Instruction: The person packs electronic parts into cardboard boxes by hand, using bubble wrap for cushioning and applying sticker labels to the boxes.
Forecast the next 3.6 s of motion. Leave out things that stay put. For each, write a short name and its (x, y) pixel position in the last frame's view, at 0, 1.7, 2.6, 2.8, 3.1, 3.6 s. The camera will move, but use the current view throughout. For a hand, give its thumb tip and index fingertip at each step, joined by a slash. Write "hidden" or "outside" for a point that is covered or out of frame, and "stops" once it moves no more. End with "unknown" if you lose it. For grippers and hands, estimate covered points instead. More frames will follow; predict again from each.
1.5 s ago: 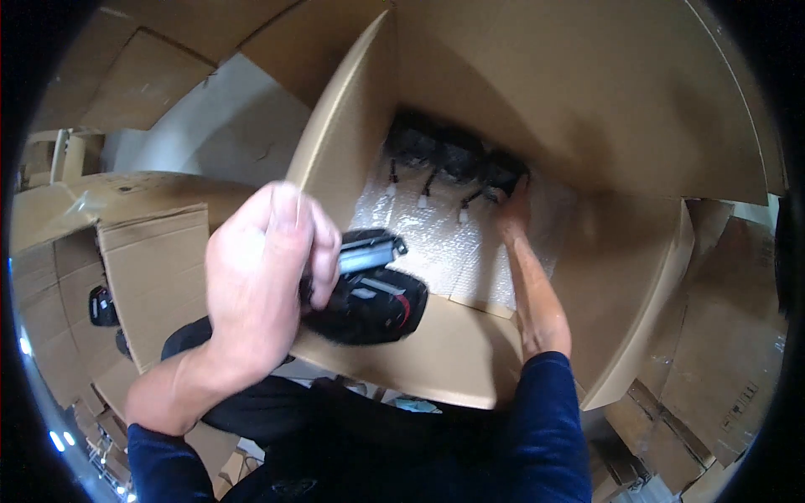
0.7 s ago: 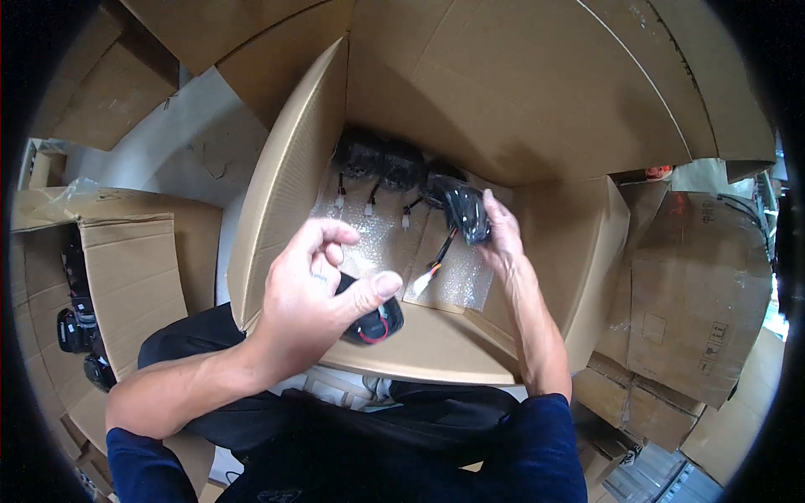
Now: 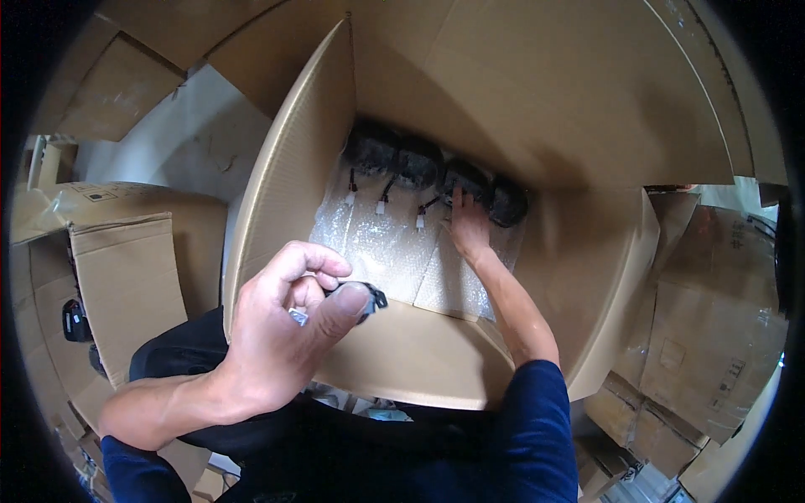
black wired electronic module: hidden hidden (130, 308) (111, 313) (55, 322) (274, 131)
black wired electronic module: hidden hidden hidden hidden (44, 360) outside
left hand: (369, 294)/(347, 274) (443, 444)/(447, 402) (140, 332)/(131, 323) (103, 343)/(99, 331) unknown
right hand: (472, 213)/(478, 185) (417, 215)/(441, 207) (444, 318)/(452, 301) (416, 310)/(423, 294) (113, 363)/(107, 314) outside/(164, 236)

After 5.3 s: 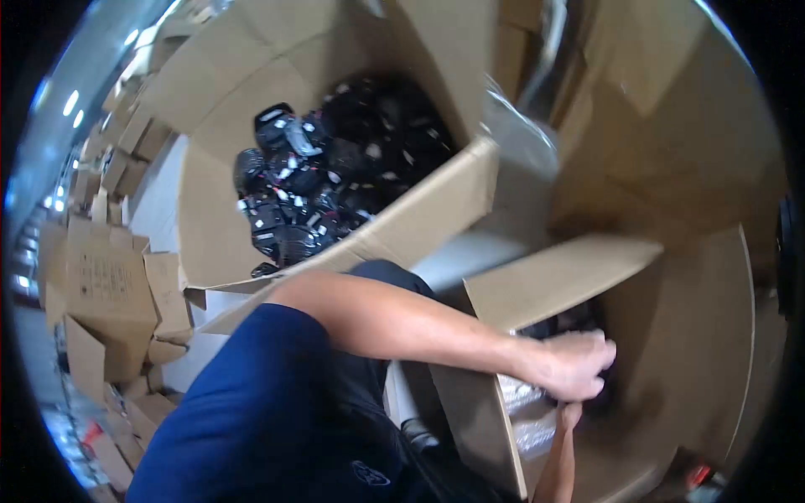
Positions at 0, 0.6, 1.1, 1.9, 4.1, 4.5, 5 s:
black wired electronic module: hidden hidden hidden hidden (619, 353) (636, 365) (498, 326)
left hand: (570, 360)/(569, 346) (322, 160)/(321, 128) (341, 131)/(327, 92) (357, 119)/(354, 115) (580, 362)/(570, 366) (610, 325)/(616, 349) (573, 334)/(581, 286)
right hand: (536, 371)/(540, 371) (526, 428)/(532, 420) (537, 428)/(534, 431) (539, 424)/(534, 424) (546, 397)/(562, 393) (599, 357)/(559, 308) (493, 326)/(497, 331)

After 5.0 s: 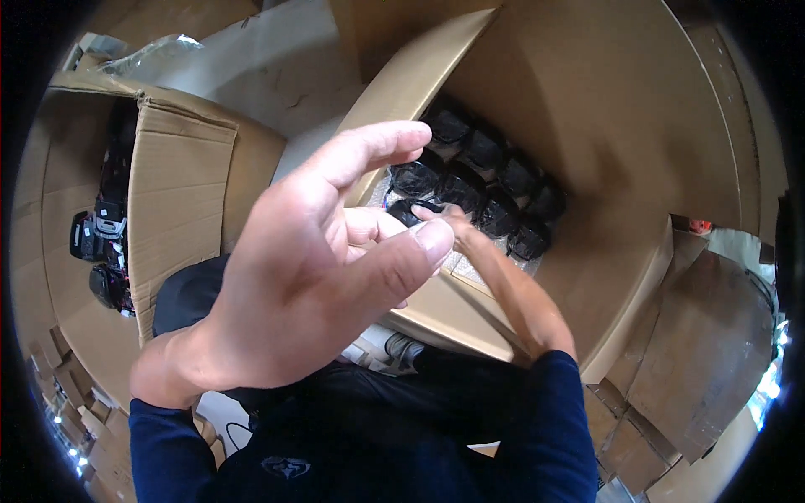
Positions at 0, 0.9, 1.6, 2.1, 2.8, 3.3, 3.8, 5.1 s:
black wired electronic module: hidden hidden hidden (56, 168) hidden (455, 248) (440, 230) hidden
black wired electronic module: hidden (52, 307) (132, 220) (46, 247) (641, 478) (441, 96) (436, 136) hidden
left hand: (427, 230)/(417, 128) (165, 355)/(192, 313) (136, 195)/(133, 182) (41, 210)/(50, 189) unknown
right hand: (416, 211)/(429, 210) (437, 234)/(440, 235) (419, 303)/(435, 278) (323, 300)/(306, 230) unknown

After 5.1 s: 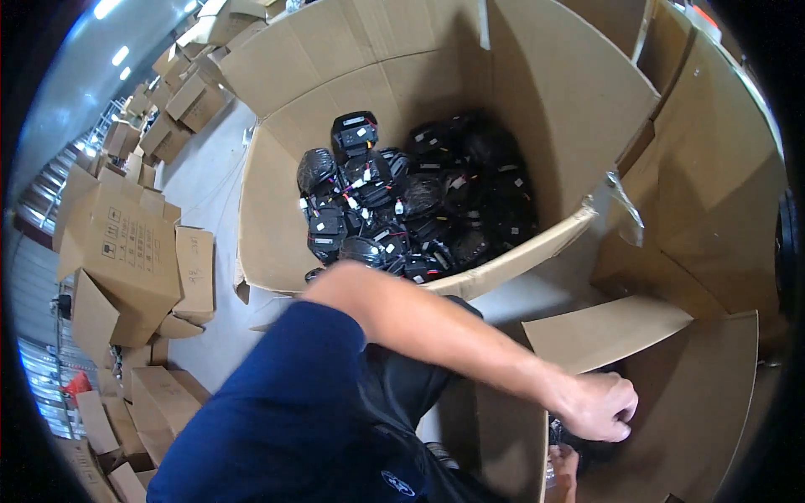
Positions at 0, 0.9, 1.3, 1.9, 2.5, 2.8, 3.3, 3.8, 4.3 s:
black wired electronic module: hidden (316, 162) (551, 240) (650, 437) (541, 476) stops
left hand: (621, 431)/(617, 423) (312, 135)/(321, 126) (535, 215)/(568, 201) (651, 443)/(668, 418) (617, 447)/(641, 423) (609, 445)/(638, 428) (522, 479)/(547, 472) (520, 454)/(535, 454) outside
right hand: (553, 447)/(556, 446) (557, 501)/(558, 500) (568, 421)/(637, 380) (615, 439)/(659, 427) (545, 481)/(552, 485) (538, 473)/(552, 461) (594, 486)/(617, 478) outside unknown

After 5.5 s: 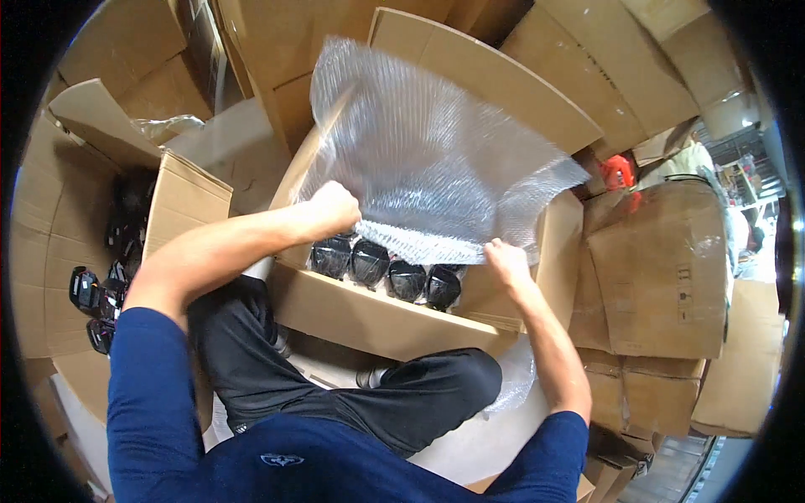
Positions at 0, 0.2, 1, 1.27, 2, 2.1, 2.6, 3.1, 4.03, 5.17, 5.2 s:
bubble wrap sheet: (428, 163) (412, 221) (391, 231) (389, 235) (341, 252) stops
black wired electronic module: hidden hidden hidden hidden hidden hidden hidden hidden hidden (454, 396) (475, 379)
left hand: (343, 221)/(339, 221) (341, 236)/(337, 236) (335, 273)/(332, 269) (331, 277)/(329, 275) (316, 261)/(308, 243) (148, 222)/(166, 232) (137, 318)/(117, 291) (118, 312)/(109, 294) (119, 325)/(118, 322) (381, 275)/(376, 251) (392, 283)/(390, 259)
right hand: (491, 255)/(491, 254) (459, 272)/(459, 274) (456, 273)/(464, 255) (439, 267)/(440, 263) (447, 277)/(456, 280) (462, 278)/(464, 269) (485, 284)/(491, 284) (483, 287)/(484, 295) (486, 281)/(487, 284) (420, 296)/(338, 284) (413, 295)/(337, 282)

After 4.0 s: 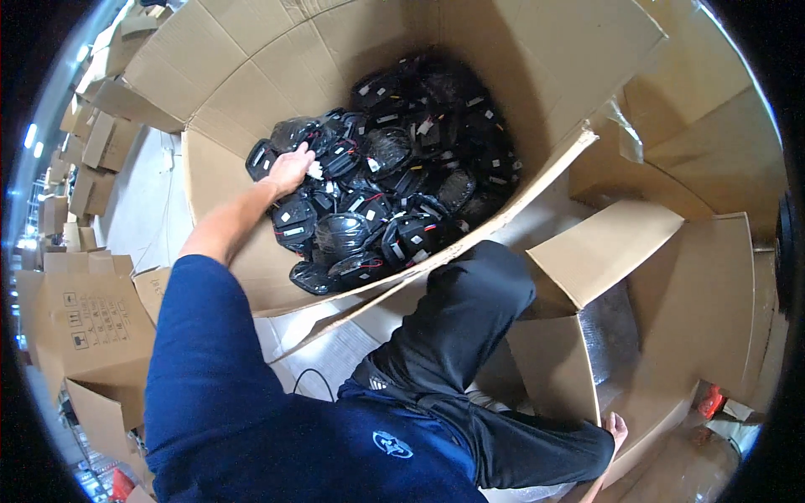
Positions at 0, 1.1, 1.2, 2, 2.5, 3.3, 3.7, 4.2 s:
black wired electronic module: hidden hidden hidden (680, 312) (700, 291) stops
black wired electronic module: hidden (706, 416) (705, 419) (666, 363) (684, 307) (621, 307) (647, 301) (647, 301)
black wired electronic module: hidden hidden hidden hidden (649, 360) (666, 349) (662, 320) (609, 329)
left hand: (305, 164)/(306, 161) (688, 432)/(699, 424) (682, 436)/(695, 429) (639, 386)/(638, 385) (658, 340)/(657, 336) (679, 308)/(673, 295) (664, 367)/(675, 350) (625, 389)/(659, 358)
right hand: (612, 415)/(609, 415) (634, 422)/(620, 383) (631, 418)/(619, 380) (623, 293)/(614, 291) (624, 278)/(603, 281) (622, 308)/(622, 317) (653, 329)/(623, 326) (614, 331)/(618, 332)

